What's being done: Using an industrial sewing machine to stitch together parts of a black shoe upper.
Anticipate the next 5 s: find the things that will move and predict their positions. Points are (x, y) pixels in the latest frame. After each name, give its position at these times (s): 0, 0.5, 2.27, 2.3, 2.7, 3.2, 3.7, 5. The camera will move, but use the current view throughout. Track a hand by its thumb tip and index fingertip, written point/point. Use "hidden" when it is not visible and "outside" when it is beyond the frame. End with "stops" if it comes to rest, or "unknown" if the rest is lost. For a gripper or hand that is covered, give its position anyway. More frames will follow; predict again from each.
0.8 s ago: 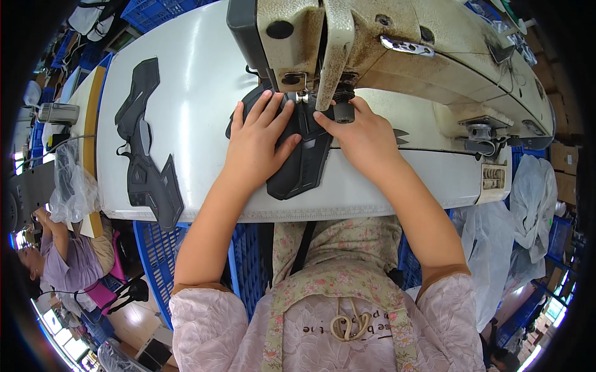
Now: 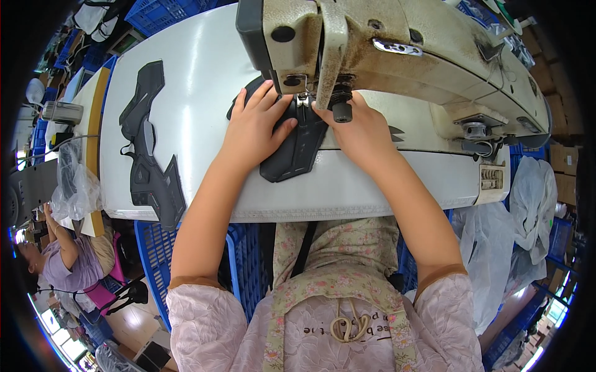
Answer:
black shoe upper: (300, 126) (298, 115) (302, 115) (302, 113) (301, 114) (303, 111) (304, 111) (369, 125)
left hand: (290, 122)/(288, 99) (288, 105)/(286, 93) (288, 121)/(289, 96) (288, 121)/(289, 96) (286, 119)/(288, 97) (291, 119)/(287, 103) (282, 115)/(287, 94) (283, 105)/(286, 102)
right hand: (336, 126)/(333, 123) (332, 109)/(337, 109) (343, 111)/(350, 113) (342, 111)/(350, 113) (341, 109)/(350, 110) (350, 109)/(352, 108) (348, 115)/(347, 112) (331, 144)/(324, 123)

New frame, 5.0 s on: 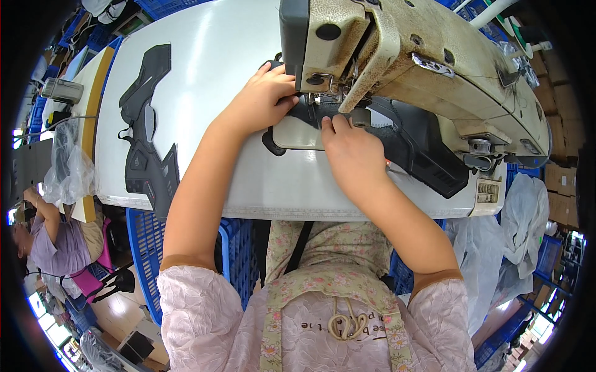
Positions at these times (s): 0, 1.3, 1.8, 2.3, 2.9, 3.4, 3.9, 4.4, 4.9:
black shoe upper: (377, 130) (377, 130) (375, 128) (373, 126) (368, 125) (367, 124) (372, 126) (373, 126) (366, 124)
left hand: (293, 102)/(296, 99) (302, 104)/(300, 89) (299, 96)/(301, 84) (293, 88)/(300, 87) (287, 93)/(293, 88) (291, 90)/(292, 82) (293, 91)/(297, 89) stops
right hand: (338, 145)/(332, 124) (340, 147)/(334, 127) (334, 138)/(332, 128) (329, 138)/(329, 130) (327, 132)/(324, 113) (327, 133)/(325, 118) (330, 131)/(325, 112) (331, 142)/(331, 130) (540, 170)/(533, 165)

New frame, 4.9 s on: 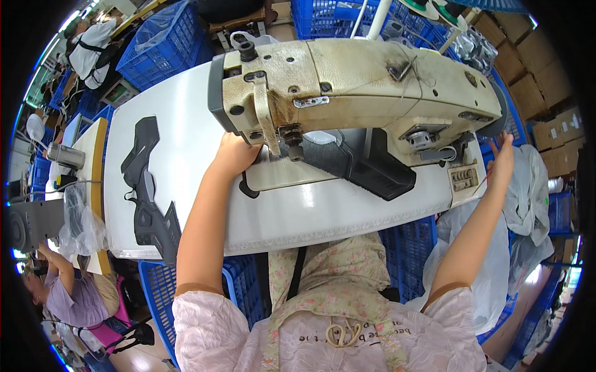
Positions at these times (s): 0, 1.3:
black shoe upper: (326, 154) (225, 114)
left hand: (257, 139)/(261, 137) (251, 141)/(247, 137)
right hand: (508, 133)/(501, 132) (343, 160)/(332, 147)

